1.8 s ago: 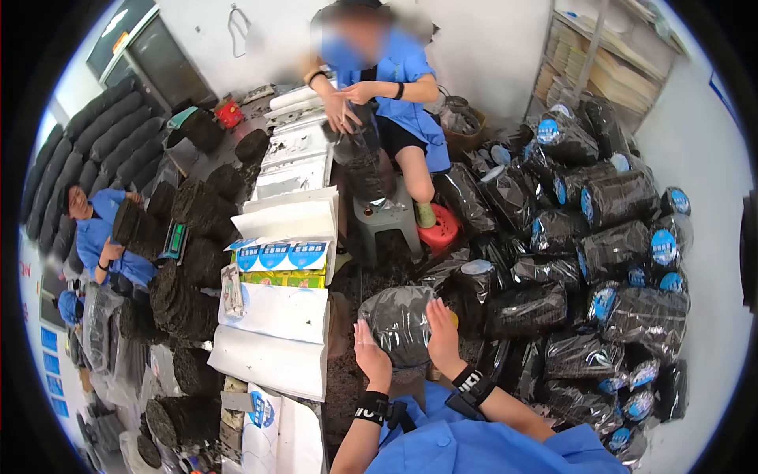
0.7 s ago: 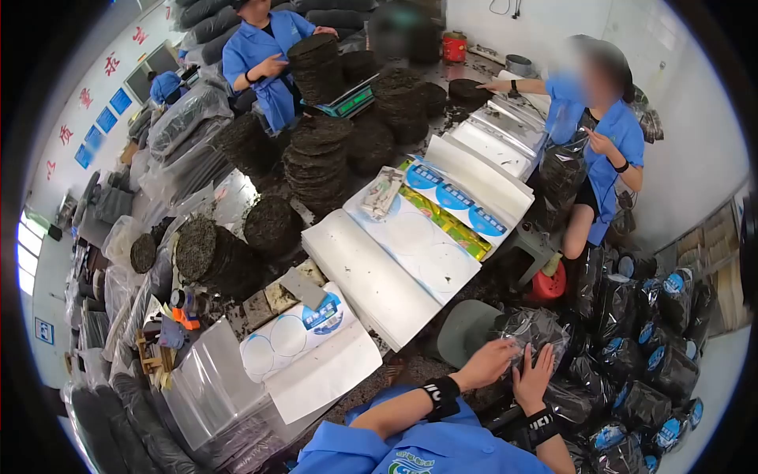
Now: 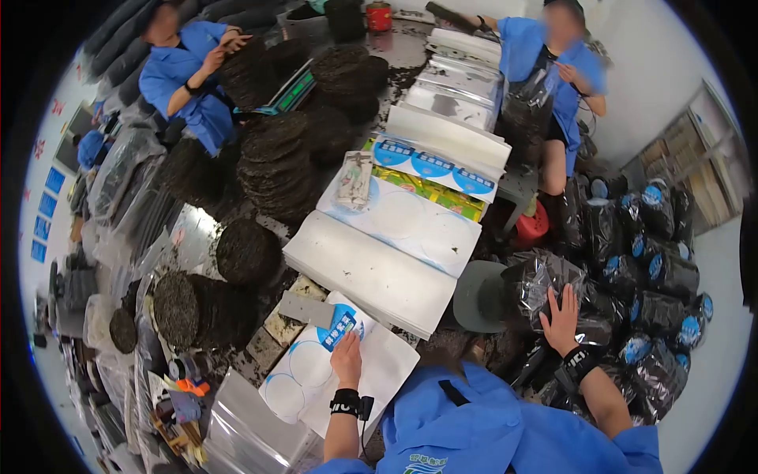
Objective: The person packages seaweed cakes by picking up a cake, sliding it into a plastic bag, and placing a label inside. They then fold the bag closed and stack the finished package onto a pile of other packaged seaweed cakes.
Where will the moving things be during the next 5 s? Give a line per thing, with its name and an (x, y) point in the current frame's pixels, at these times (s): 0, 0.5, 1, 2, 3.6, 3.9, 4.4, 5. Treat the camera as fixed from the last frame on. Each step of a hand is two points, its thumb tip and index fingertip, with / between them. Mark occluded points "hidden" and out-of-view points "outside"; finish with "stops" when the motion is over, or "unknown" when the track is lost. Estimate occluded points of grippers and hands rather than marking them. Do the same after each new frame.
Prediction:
wrapped package of seaweed cakes: (542, 288) (554, 289) (564, 290) (583, 300) hidden hidden hidden hidden
round blue and white label: (341, 327) (339, 318) (551, 303) (574, 291) hidden hidden hidden hidden
left hand: (356, 345)/(357, 335) (329, 329)/(327, 330) (544, 329)/(560, 317) (582, 305)/(589, 283) unknown

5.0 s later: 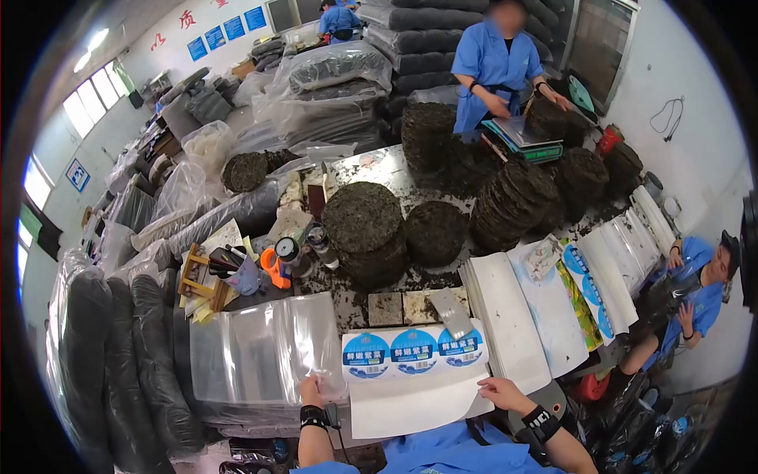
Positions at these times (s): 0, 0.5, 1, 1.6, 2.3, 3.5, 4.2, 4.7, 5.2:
clear plastic bag: (267, 352) (419, 356) (461, 336) (621, 355) (682, 453) outside outside outside (633, 462)
stack of round seaweed cakes: (436, 229) (436, 229) (438, 228) (526, 375) (624, 379) (577, 436) (563, 439) (571, 437) (595, 436)
left hand: (317, 372)/(318, 373) (463, 345)/(463, 348) (434, 232)/(417, 248) (518, 373)/(510, 353) (614, 393)/(611, 379) (588, 428)/(586, 417) (578, 430)/(563, 431) (572, 430)/(573, 424) (587, 422)/(574, 420)
right hand: (482, 391)/(480, 384) (485, 377)/(482, 374) (520, 397)/(517, 396) (594, 396)/(587, 401) (630, 425)/(628, 428) (608, 456)/(608, 456) (601, 462)/(603, 460) (606, 440)/(606, 441) (586, 457)/(588, 459)

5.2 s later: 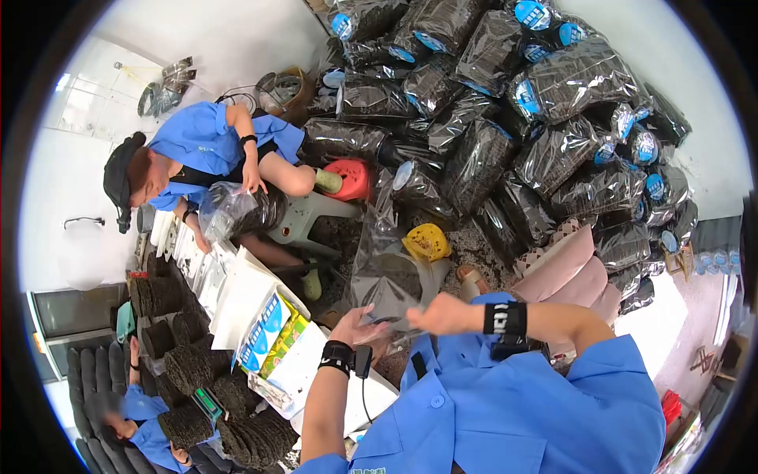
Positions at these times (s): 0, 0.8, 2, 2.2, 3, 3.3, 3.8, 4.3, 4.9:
clear plastic bag: (391, 278) (412, 294) (351, 426) (344, 431) (341, 429) (343, 431) (341, 437) (337, 430) (354, 383)
stack of round seaweed cakes: (387, 287) (413, 289) (352, 403) (338, 429) (346, 432) (343, 432) (338, 431) (333, 431) hidden
stack of round seaweed cakes: outside outside outside outside outside outside outside outside (309, 419)
left hand: (375, 312)/(381, 318) (400, 310)/(377, 298) (328, 424)/(319, 415) outside outside outside outside outside (343, 444)/(300, 458)
right hand: (415, 328)/(417, 320) (363, 411)/(361, 399) (311, 402)/(316, 399) (306, 407)/(313, 403) (306, 409)/(311, 408) (312, 412)/(307, 411) (320, 413)/(306, 415) (332, 404)/(301, 402) (327, 378)/(286, 371)

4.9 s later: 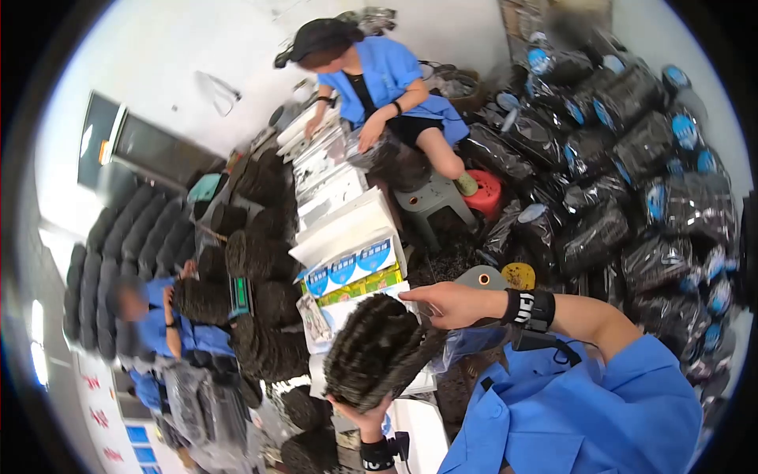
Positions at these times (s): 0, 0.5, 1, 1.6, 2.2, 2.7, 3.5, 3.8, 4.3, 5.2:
clear plastic bag: (456, 334) (465, 321) (495, 306) (508, 306) (509, 296) (421, 360) (402, 382) (399, 382) (394, 380) (455, 354)
stack of round seaweed cakes: (374, 352) (458, 323) (492, 314) (499, 304) (493, 323) (408, 366) hidden hidden hidden hidden
stack of round seaweed cakes: (308, 453) (308, 453) (308, 453) (308, 453) (308, 453) (308, 453) (300, 456) (296, 455) (274, 464) (420, 352)
left hand: (383, 393)/(327, 385) (439, 341)/(430, 322) (473, 331)/(469, 302) (469, 330)/(473, 300) (478, 350)/(492, 318) (450, 387)/(437, 378) (300, 467)/(312, 465) (299, 464)/(305, 462) (287, 465)/outside (412, 385)/(390, 353)
right hand: (434, 318)/(402, 293) (409, 362)/(387, 334) (405, 345)/(403, 334) (435, 356)/(436, 349) (447, 337)/(449, 327) (402, 309)/(410, 306) (385, 336)/(384, 332) (384, 343)/(380, 335) (390, 340)/(374, 328) (426, 314)/(398, 311)

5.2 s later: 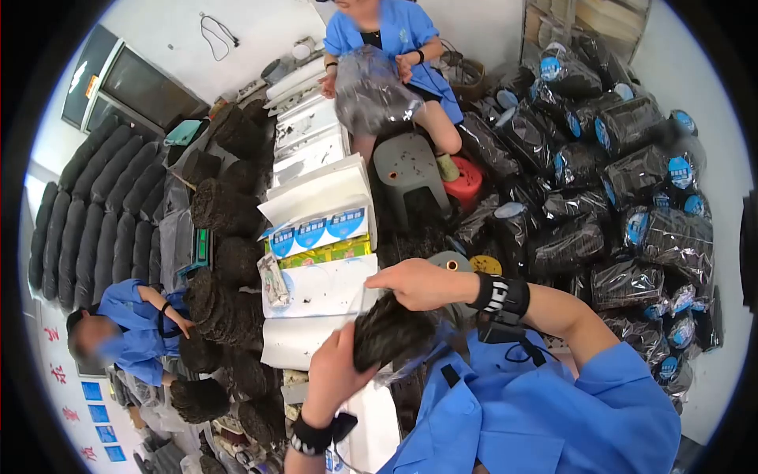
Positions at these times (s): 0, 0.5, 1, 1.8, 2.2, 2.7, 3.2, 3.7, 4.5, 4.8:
clear plastic bag: (426, 338) (459, 336) (398, 332) (361, 353) (354, 361) (353, 368) (367, 359) (355, 353) (450, 343) (454, 323)
stack of round seaweed cakes: (261, 419) (261, 419) (261, 419) (261, 419) (261, 419) (263, 426) (262, 423) (237, 389) (417, 343) (420, 334)
left hand: (377, 365)/(357, 327) (435, 316)/(435, 298) (434, 327)/(431, 310) (264, 393)/(274, 399) (259, 398)/(259, 409) (258, 442)/(266, 446) (259, 435)/(271, 441) (237, 425)/(239, 406) (407, 366)/(399, 329) (404, 316)/(405, 297)
right hand: (400, 291)/(371, 283) (422, 284)/(400, 274) (409, 281)/(378, 272) (369, 316)/(345, 302) (350, 325)/(331, 314) (344, 328)/(324, 321) (365, 319)/(345, 306) (372, 301)/(346, 285) (405, 302)/(383, 298) (413, 291)/(395, 282)

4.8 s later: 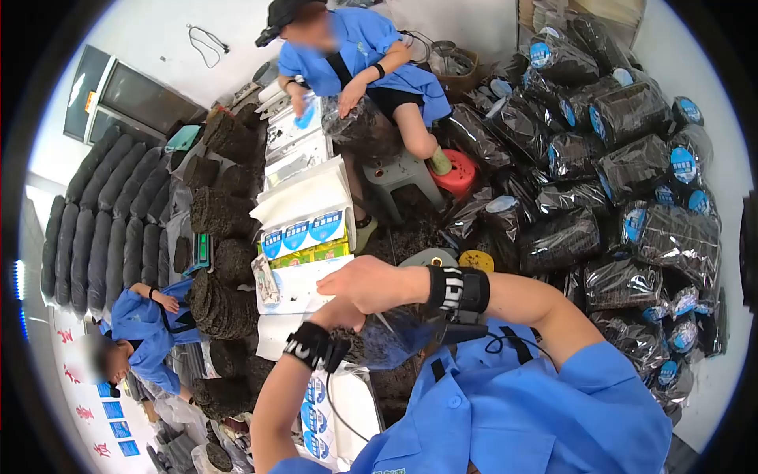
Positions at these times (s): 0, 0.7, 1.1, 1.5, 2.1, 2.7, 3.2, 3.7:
clear plastic bag: (391, 334) (359, 309) (336, 316) (338, 308) (347, 316) (329, 313) (370, 320) (414, 322)
stack of round seaweed cakes: (385, 335) (368, 314) (350, 302) hidden hidden hidden hidden hidden
short stack of round seaweed cakes: (259, 374) (259, 374) (259, 374) (258, 371) (267, 412) (234, 389) (324, 318) (405, 315)
left hand: (363, 320)/(366, 301) (361, 345)/(358, 341) (260, 373)/(257, 368) (253, 377)/(263, 378) (269, 421)/(277, 428) (242, 399)/(243, 399) (306, 347)/(283, 314) (394, 314)/(398, 292)
right hand: (351, 303)/(334, 295) (361, 272)/(333, 267) (348, 271)/(318, 257) (347, 274)/(320, 252) (344, 268)/(319, 250) (336, 274)/(310, 255) (369, 261)/(341, 251) (397, 266)/(368, 258)

